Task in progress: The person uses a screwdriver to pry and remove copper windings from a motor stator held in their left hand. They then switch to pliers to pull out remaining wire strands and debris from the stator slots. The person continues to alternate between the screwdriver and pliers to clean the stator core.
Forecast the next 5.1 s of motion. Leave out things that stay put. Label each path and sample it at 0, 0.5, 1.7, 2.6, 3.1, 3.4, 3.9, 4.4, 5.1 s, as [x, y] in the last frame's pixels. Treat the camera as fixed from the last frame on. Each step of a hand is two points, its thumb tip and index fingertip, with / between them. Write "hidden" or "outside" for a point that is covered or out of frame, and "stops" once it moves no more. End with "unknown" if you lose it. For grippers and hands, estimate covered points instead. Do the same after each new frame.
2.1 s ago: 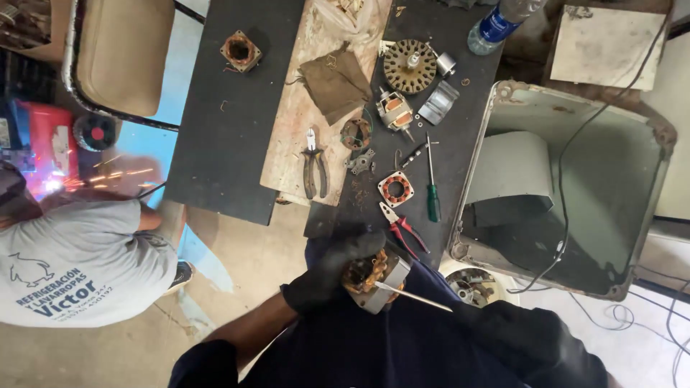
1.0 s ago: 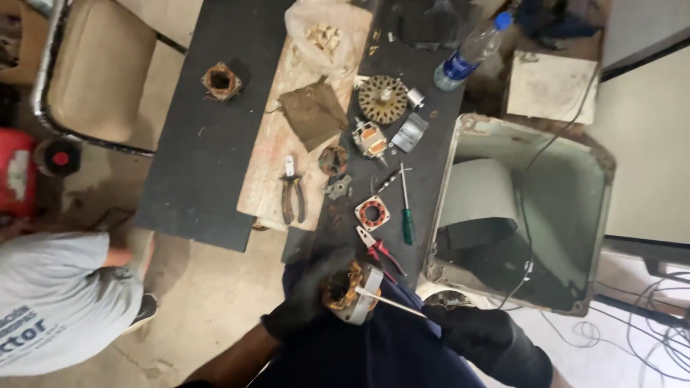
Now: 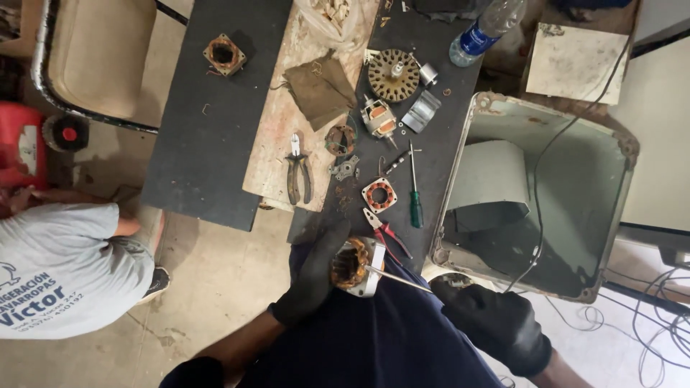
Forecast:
square metal motor stator with copper windings: [357, 266] [361, 240] [344, 241] [353, 272] [375, 274] [364, 259] [359, 268] [361, 262] [359, 276]
red-handled screwdriver: [424, 289] [413, 262] [412, 263] [430, 294] [411, 306] [438, 292] [440, 280] [441, 286] [417, 295]
left hand: [345, 223]/[350, 223] [345, 231]/[346, 200] [320, 208]/[351, 197] [344, 233]/[362, 236] [362, 240]/[382, 246] [346, 244]/[355, 223] [343, 227]/[375, 236] [353, 219]/[371, 222] [378, 238]/[385, 248]
right hand: [449, 315]/[439, 284] [433, 289]/[423, 261] [423, 284]/[419, 262] [451, 312]/[441, 292] [438, 320]/[426, 295] [457, 318]/[448, 293] [459, 299]/[450, 279] [459, 298]/[454, 282] [455, 326]/[439, 300]

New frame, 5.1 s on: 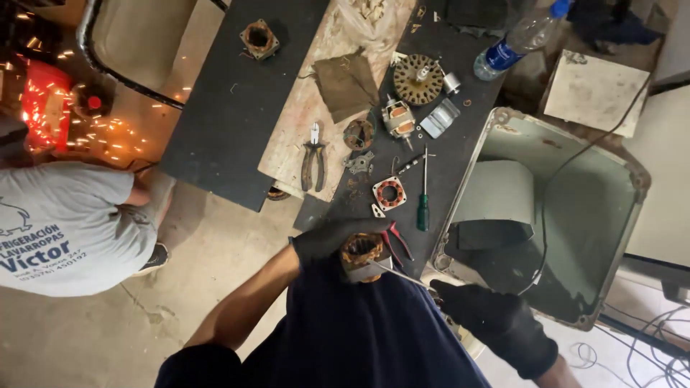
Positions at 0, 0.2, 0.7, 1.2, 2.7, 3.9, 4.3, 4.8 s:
square metal motor stator with copper windings: [364, 257] [366, 259] [369, 256] [371, 258] [363, 208] [366, 191] [356, 203] [347, 200]
red-handled screwdriver: [418, 283] [420, 288] [420, 292] [419, 289] [407, 180] [426, 153] [404, 168] [401, 160]
left hand: [388, 222]/[393, 234] [392, 230]/[395, 231] [397, 232]/[397, 227] [397, 230]/[395, 230] [340, 167]/[355, 159] [350, 187]/[348, 166] [330, 181]/[337, 182] [352, 196]/[337, 182]
right hand: [453, 317]/[439, 291] [446, 323]/[437, 295] [448, 320]/[440, 295] [445, 318]/[438, 289] [380, 208]/[388, 195] [388, 191]/[391, 180] [369, 198]/[365, 210] [380, 188]/[390, 167]

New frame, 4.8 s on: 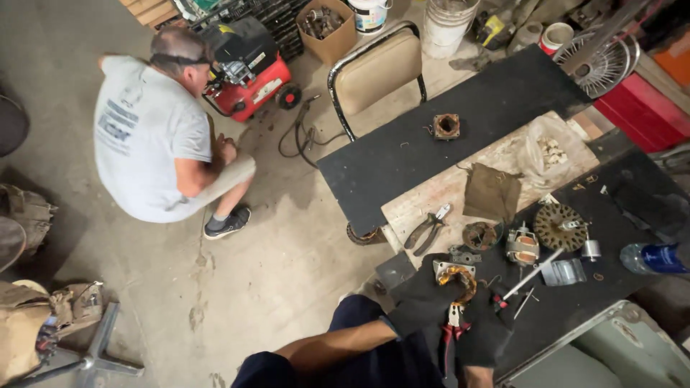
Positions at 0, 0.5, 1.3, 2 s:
square metal motor stator with copper windings: [455, 282] [430, 288] [425, 284] [386, 240]
red-handled screwdriver: [521, 283] [491, 296] [500, 304] [465, 295]
left hand: [462, 282]/[455, 263] [434, 285]/[428, 268] [427, 280]/[425, 260] [385, 240]/[392, 231]
right hand: [485, 293]/[506, 282] [513, 355]/[492, 327] [470, 311]/[468, 310] [447, 303]/[456, 299]

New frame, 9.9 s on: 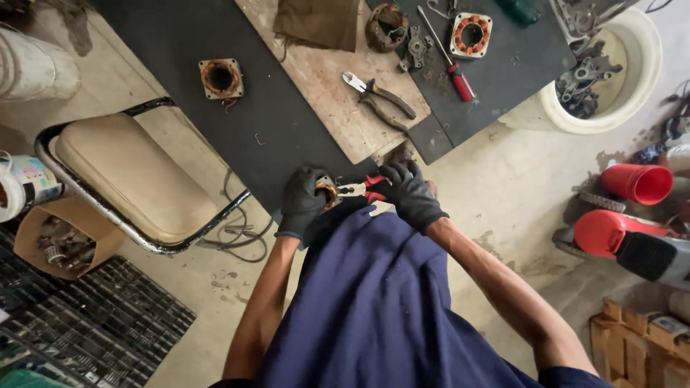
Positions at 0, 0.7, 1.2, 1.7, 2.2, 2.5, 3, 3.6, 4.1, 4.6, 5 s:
red-handled pliers: [370, 189] [370, 191] [367, 207] [369, 211] [417, 232] [417, 225] [372, 166] [381, 194] [382, 197] [379, 201] [387, 199]
right hand: [375, 195]/[381, 184] [383, 192]/[387, 173] [373, 222]/[375, 200] [373, 229]/[378, 214] [410, 249]/[422, 229] [414, 242]/[425, 225] [384, 192]/[370, 176] [394, 202]/[394, 192] [380, 214]/[378, 223] [378, 215]/[379, 223] [385, 219]/[385, 226]

